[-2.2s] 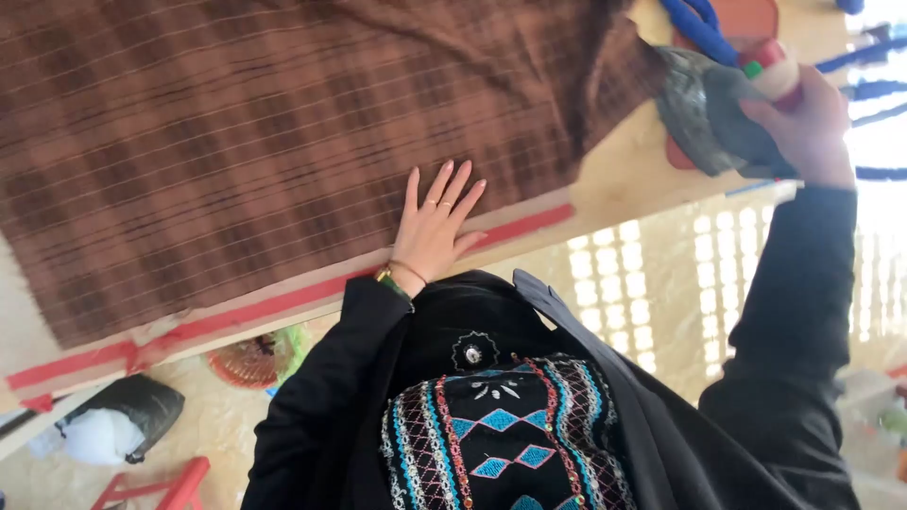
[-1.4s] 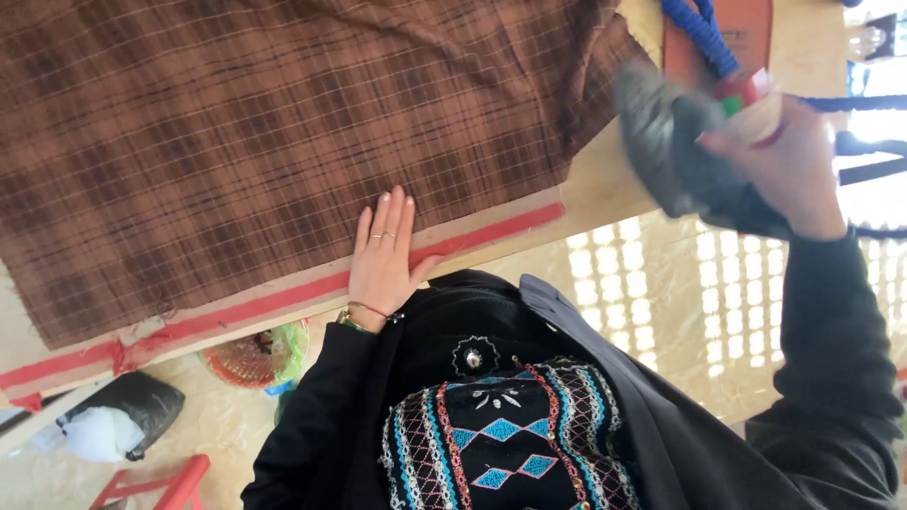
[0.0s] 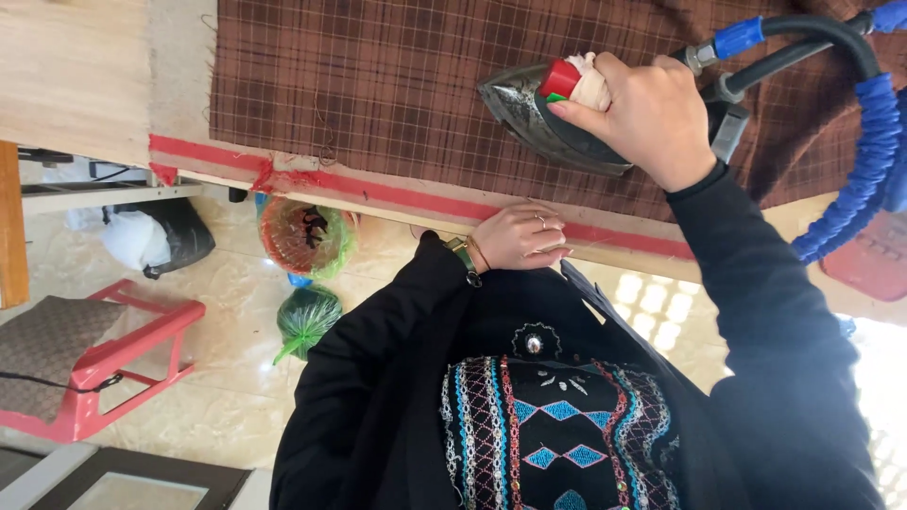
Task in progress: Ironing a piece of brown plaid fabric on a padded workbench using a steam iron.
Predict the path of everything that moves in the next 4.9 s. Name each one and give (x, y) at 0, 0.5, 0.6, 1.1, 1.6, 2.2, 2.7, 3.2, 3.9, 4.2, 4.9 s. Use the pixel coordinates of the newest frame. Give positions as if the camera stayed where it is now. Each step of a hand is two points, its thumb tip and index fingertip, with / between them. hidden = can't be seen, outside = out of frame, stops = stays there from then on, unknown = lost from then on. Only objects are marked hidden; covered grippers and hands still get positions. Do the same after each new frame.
steam iron with blue hose: (595, 116) (597, 115) (600, 114) (597, 121) (595, 122) (586, 149) (546, 75) (548, 77) (519, 151) (539, 75) (541, 160)
left hand: (571, 249)/(557, 243) (572, 248)/(558, 242) (571, 248)/(559, 240) (569, 252)/(561, 239) (567, 252)/(562, 239) (557, 252)/(547, 242) (518, 237)/(521, 206) (501, 238)/(511, 200) (448, 217)/(453, 192) (457, 219)/(460, 187) (457, 200)/(456, 187)
right hand: (557, 108)/(600, 70) (554, 110)/(602, 61) (553, 111)/(604, 61) (560, 123)/(606, 78) (557, 120)/(605, 81) (560, 145)/(598, 110) (506, 51)/(566, 29) (516, 56)/(569, 24) (489, 144)/(535, 119) (499, 56)/(559, 32) (505, 163)/(555, 141)

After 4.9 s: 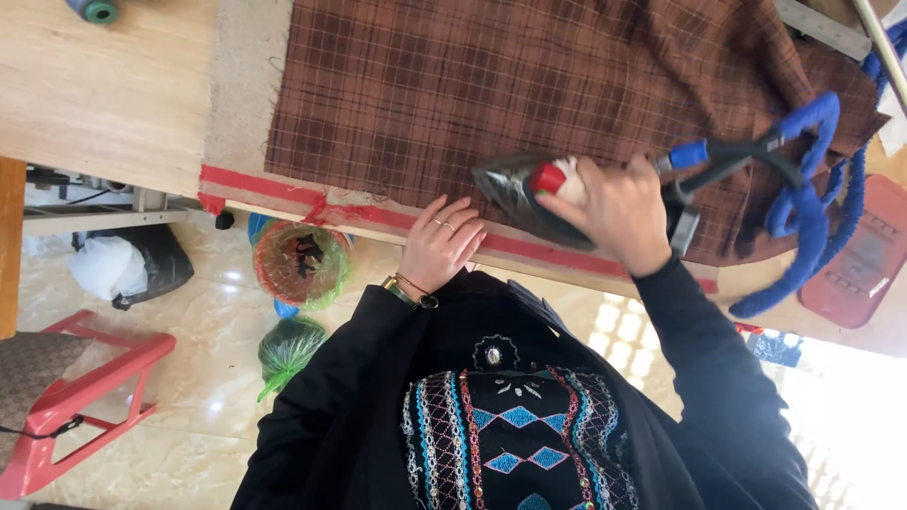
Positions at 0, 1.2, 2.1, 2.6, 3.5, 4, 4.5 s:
steam iron with blue hose: (572, 201) (455, 92) (427, 168) (385, 122) (364, 147) (347, 146) (370, 86)
left hand: (486, 233)/(485, 222) (316, 187)/(277, 167) (283, 185)/(274, 176) (257, 193)/(256, 186) (269, 188)/(259, 180) (264, 186)/(239, 170) (378, 216)/(366, 195)
right hand: (540, 202)/(584, 184) (402, 70)/(453, 44) (384, 167)/(427, 145) (326, 114)/(376, 93) (325, 154)/(360, 122) (297, 153)/(339, 123) (310, 57)/(368, 46)

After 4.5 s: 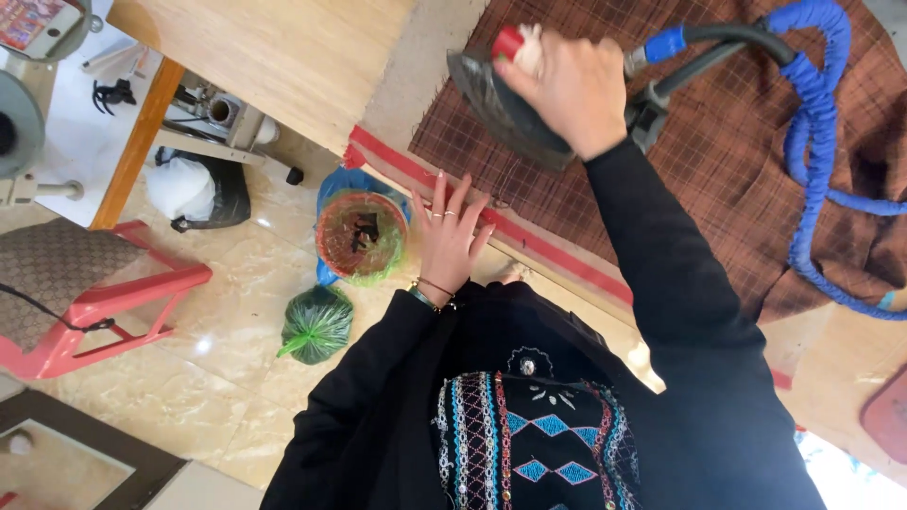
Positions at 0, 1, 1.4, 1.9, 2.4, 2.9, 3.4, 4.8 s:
steam iron with blue hose: (539, 102) (581, 185) (598, 217) (696, 199) (726, 290) (811, 237) (763, 321) (799, 292)
left hand: (493, 220)/(488, 197) (508, 235)/(509, 207) (515, 227)/(521, 212) (547, 249)/(556, 220) (599, 241)/(603, 204) (608, 232)/(601, 200) (607, 233)/(602, 197) (585, 244)/(615, 221)

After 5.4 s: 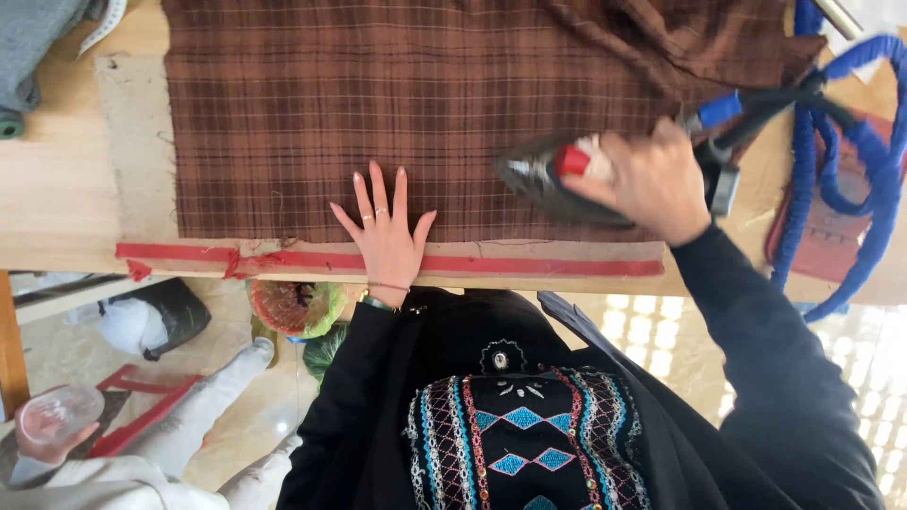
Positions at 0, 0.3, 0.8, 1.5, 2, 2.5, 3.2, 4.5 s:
steam iron with blue hose: (602, 180) (592, 201) (584, 185) (576, 130) (534, 213) (528, 202) (500, 217) (446, 224)
left hand: (435, 209)/(403, 169) (432, 192)/(399, 150) (434, 191)/(396, 149) (411, 197)/(363, 156) (360, 196)/(310, 166) (339, 196)/(291, 167) (298, 211)/(248, 190) (327, 221)/(301, 193)
right hand: (567, 185)/(613, 162) (560, 209)/(606, 185) (544, 188)/(591, 172) (536, 122)/(592, 94) (501, 229)/(540, 199) (493, 208)/(535, 182) (465, 237)/(501, 203) (410, 236)/(450, 206)

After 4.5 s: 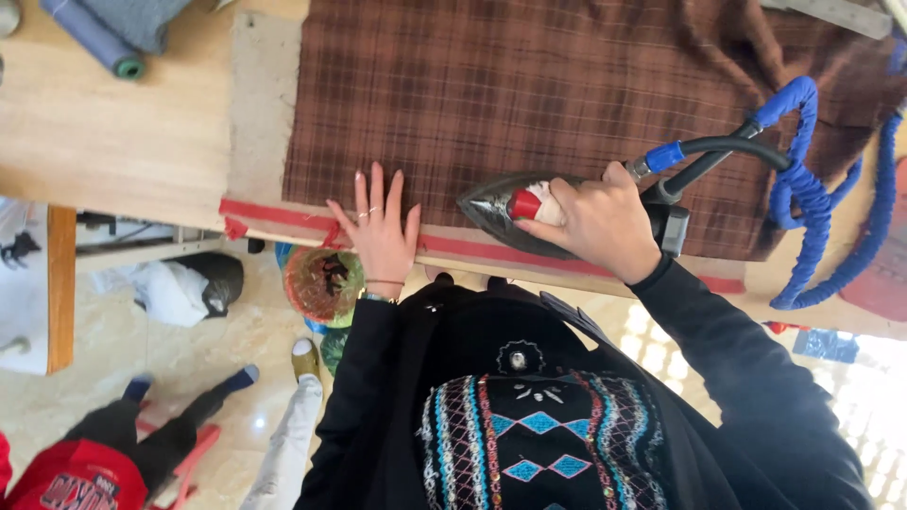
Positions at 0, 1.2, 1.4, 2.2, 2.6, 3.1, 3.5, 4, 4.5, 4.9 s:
steam iron with blue hose: (558, 215) (717, 153) (714, 154) (726, 141) (705, 250) (798, 246) (619, 197) (569, 140) (533, 195) (486, 116)
left hand: (420, 203)/(401, 172) (552, 206)/(545, 160) (545, 202)/(537, 165) (536, 192)/(524, 164) (535, 191)/(521, 165) (555, 216)/(541, 210) (517, 241)/(507, 220) (425, 223)/(402, 189) (421, 238)/(420, 229) (415, 231)/(400, 204)
right hand: (521, 224)/(564, 199) (680, 151)/(730, 127) (674, 158)/(726, 128) (688, 139)/(744, 120) (665, 267)/(711, 239) (756, 244)/(826, 242) (585, 208)/(628, 175) (537, 137)/(575, 108) (499, 186)/(545, 162) (444, 106)/(492, 85)

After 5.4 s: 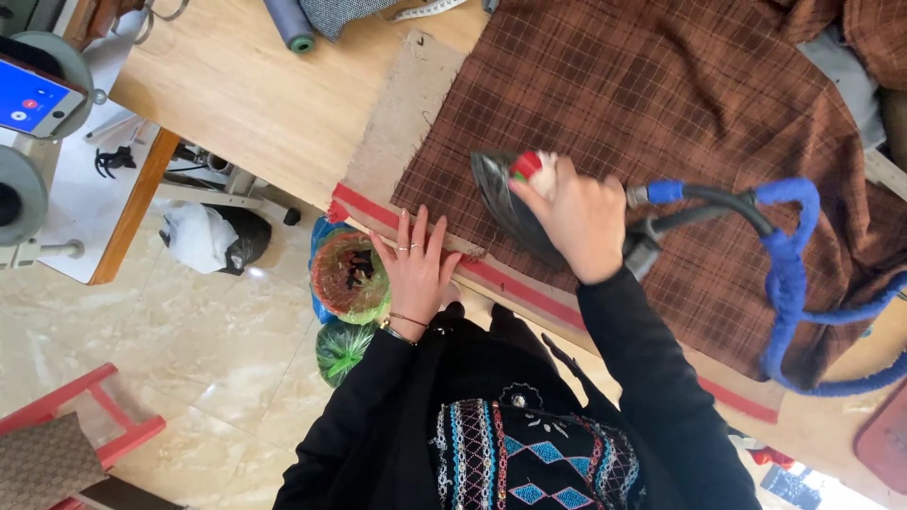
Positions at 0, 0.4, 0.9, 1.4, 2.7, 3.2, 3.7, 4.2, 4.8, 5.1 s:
steam iron with blue hose: (547, 210) (509, 155) (488, 200) (485, 207) (480, 207) (489, 174) (490, 178) (488, 207) stops
left hand: (462, 249)/(444, 217) (450, 248)/(429, 217) (455, 253)/(448, 246) (454, 258)/(449, 251) (438, 258)/(437, 252) (444, 255)/(434, 242) (452, 255)/(448, 245) (463, 258)/(464, 252) stops
right hand: (512, 187)/(557, 180) (467, 121)/(515, 131) (447, 188)/(485, 173) (445, 204)/(485, 188) (437, 207)/(479, 184) (447, 151)/(499, 147) (445, 163)/(491, 151) (451, 206)/(488, 180) stops

